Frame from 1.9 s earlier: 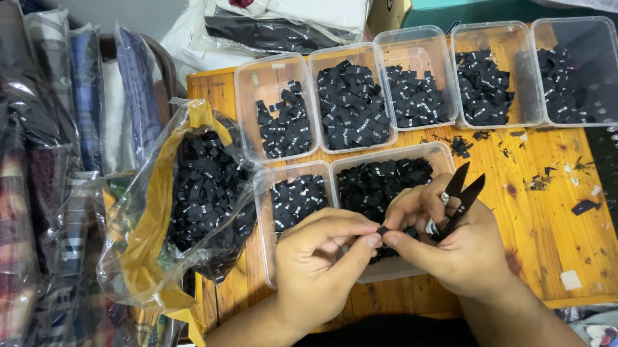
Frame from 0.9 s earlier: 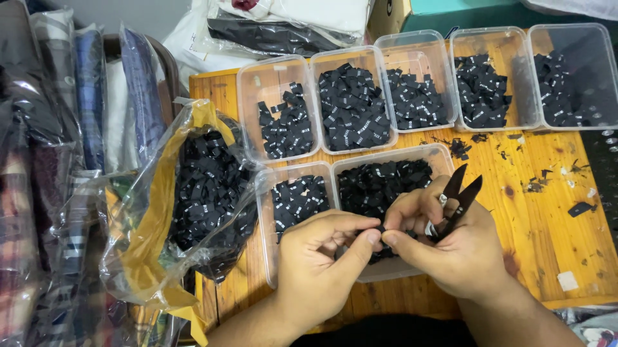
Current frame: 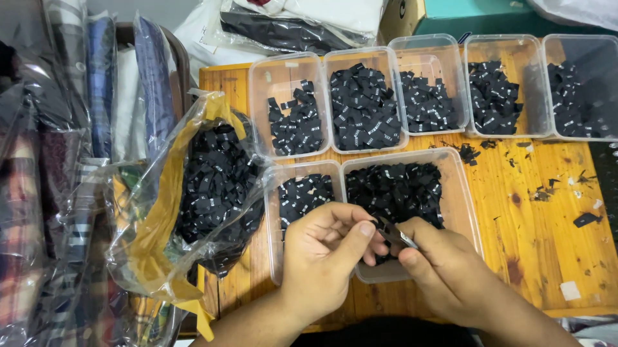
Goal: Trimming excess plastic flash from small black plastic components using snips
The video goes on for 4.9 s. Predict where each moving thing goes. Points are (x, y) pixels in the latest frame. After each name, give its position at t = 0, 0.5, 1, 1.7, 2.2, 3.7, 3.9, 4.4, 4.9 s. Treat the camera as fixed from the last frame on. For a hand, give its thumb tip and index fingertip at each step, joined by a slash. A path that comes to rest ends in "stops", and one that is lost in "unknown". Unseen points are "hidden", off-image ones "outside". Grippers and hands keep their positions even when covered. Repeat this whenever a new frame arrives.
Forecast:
left hand: (370, 225)/(371, 226) (377, 232)/(379, 228) (376, 232)/(381, 230) (377, 233)/(381, 231) (376, 234)/(379, 230) stops
right hand: (405, 254)/(393, 248) (400, 255)/(395, 249) (400, 255)/(395, 245) (401, 256)/(397, 247) (397, 251)/(390, 248) stops

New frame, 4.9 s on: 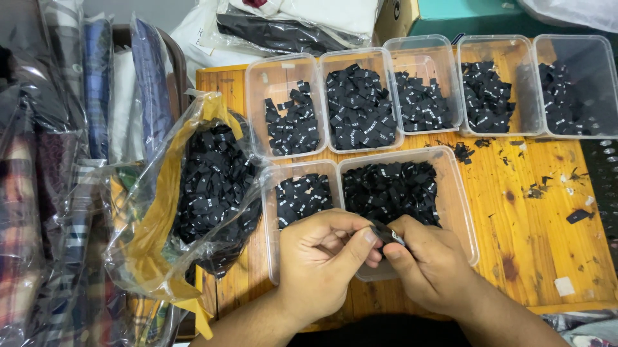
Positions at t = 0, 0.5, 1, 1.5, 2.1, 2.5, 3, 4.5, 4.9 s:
black metal thread snips: (392, 236) (392, 234) (396, 236) (395, 236) (393, 235) (395, 235) (394, 232) (432, 208) (428, 204)
small black tag piece: (374, 227) (378, 226) (375, 225) (374, 225) (375, 225) (373, 227) (375, 225) (394, 223) (391, 220)
left hand: (370, 234)/(370, 232) (375, 234)/(375, 233) (370, 229)/(373, 228) (370, 229)/(370, 227) (370, 231)/(372, 229) (368, 231)/(368, 229) (370, 231)/(371, 226) (377, 229)/(376, 202) (364, 218)/(368, 198)
right hand: (390, 249)/(387, 247) (396, 245)/(393, 246) (397, 249)/(389, 245) (397, 249)/(392, 248) (397, 245)/(392, 247) (395, 248)/(390, 247) (398, 241)/(392, 246) (404, 220)/(405, 226) (402, 215)/(401, 223)

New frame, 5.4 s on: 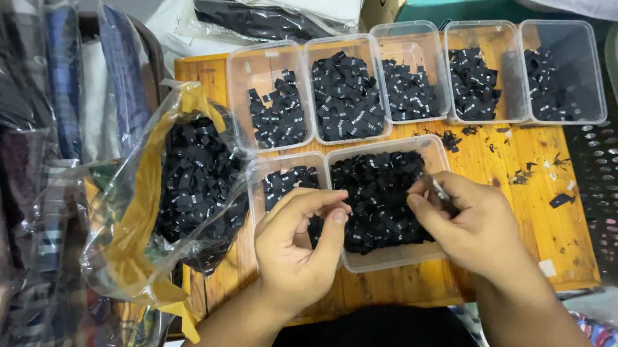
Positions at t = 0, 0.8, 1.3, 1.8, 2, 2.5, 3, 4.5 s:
black metal thread snips: (438, 192) (377, 203) (419, 194) (400, 177) (386, 187) (440, 181) (399, 179) (424, 198)
left hand: (339, 208)/(344, 194) (305, 214)/(304, 203) (312, 210)/(315, 201) (323, 213)/(325, 204) (372, 250)/(369, 240) (373, 265)/(361, 273) (367, 217)/(366, 214) (366, 222)/(360, 230)
right hand: (415, 202)/(414, 199) (387, 214)/(370, 187) (405, 204)/(396, 196) (413, 191)/(390, 166) (400, 191)/(370, 165) (428, 186)/(399, 170) (409, 185)/(385, 157) (415, 215)/(395, 171)

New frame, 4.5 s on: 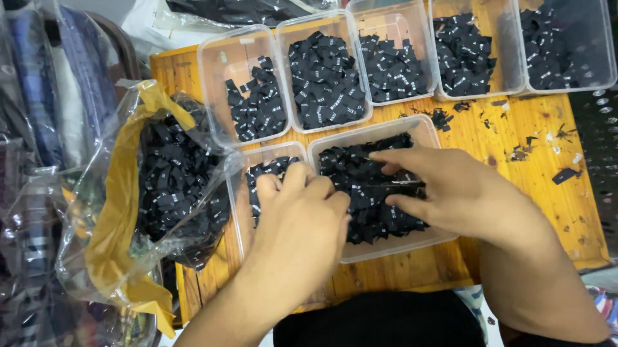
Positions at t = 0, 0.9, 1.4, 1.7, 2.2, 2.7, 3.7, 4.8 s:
black metal thread snips: (404, 183) (394, 196) (428, 179) (422, 194) (435, 178) (431, 175) (419, 181) (431, 179)
small black tag piece: hidden hidden (381, 185) (375, 191) (381, 182) (382, 191) (363, 185) (386, 200)
left hand: (339, 213)/(333, 221) (334, 199)/(357, 176) (385, 209)/(383, 178) (386, 200)/(384, 186) (377, 197)/(369, 176) (378, 196)/(376, 183) (373, 191)/(371, 188) (380, 202)/(378, 209)
right hand: (394, 201)/(373, 156) (407, 206)/(372, 164) (396, 188)/(390, 145) (391, 197)/(386, 157) (396, 196)/(387, 173) (396, 185)/(401, 187) (386, 196)/(386, 193) (399, 196)/(391, 191)

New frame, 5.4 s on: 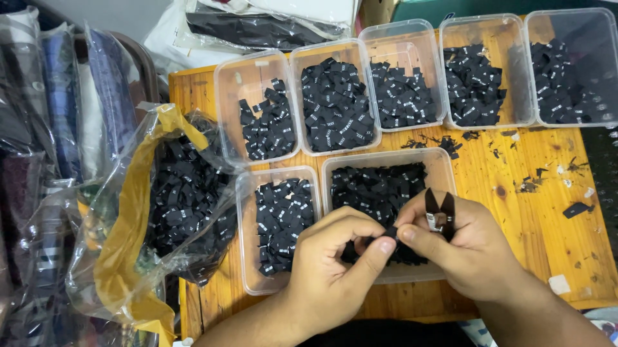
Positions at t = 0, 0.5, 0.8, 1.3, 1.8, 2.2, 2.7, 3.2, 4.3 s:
black metal thread snips: (439, 217) (398, 223) (393, 224) (374, 239) (373, 242) (373, 241) (374, 241) (373, 241) (376, 247)
small black tag piece: (390, 233) (364, 220) (359, 219) (352, 232) (351, 235) (353, 235) (355, 233) (353, 234) (357, 241)
left hand: (389, 239)/(387, 242) (357, 222)/(360, 226) (351, 221)/(355, 230) (345, 233)/(348, 247) (348, 235)/(351, 249) (350, 235)/(352, 247) (351, 235)/(353, 248) (351, 235)/(353, 249) (351, 243)/(356, 254)
right hand: (401, 230)/(402, 231) (408, 235)/(383, 234) (406, 231)/(374, 238) (388, 256)/(383, 265) (385, 258)/(380, 266) (387, 257)/(379, 262) (388, 258)/(378, 262) (387, 258)/(377, 260) (395, 254)/(389, 278)

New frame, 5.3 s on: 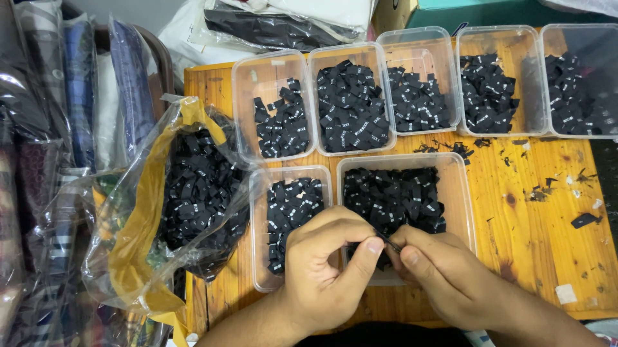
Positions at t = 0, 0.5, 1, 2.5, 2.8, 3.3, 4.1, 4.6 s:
black metal thread snips: (391, 244) (441, 223) (456, 197) (439, 226) (441, 220) (419, 251) (413, 256) (410, 254)
small black tag piece: (380, 236) (403, 238) (408, 229) (399, 239) (399, 235) (391, 248) (393, 254) (390, 254)
left hand: (375, 236)/(378, 250) (402, 243)/(401, 238) (399, 238)/(403, 228) (402, 246)/(395, 247) (394, 240)/(391, 250) (391, 252)/(382, 265) stops
right hand: (407, 253)/(402, 274) (418, 238)/(410, 231) (429, 210)/(435, 228) (406, 240)/(409, 240) (425, 234)/(408, 228) (438, 254)/(413, 269) (432, 256)/(419, 277) (425, 258)/(422, 276)

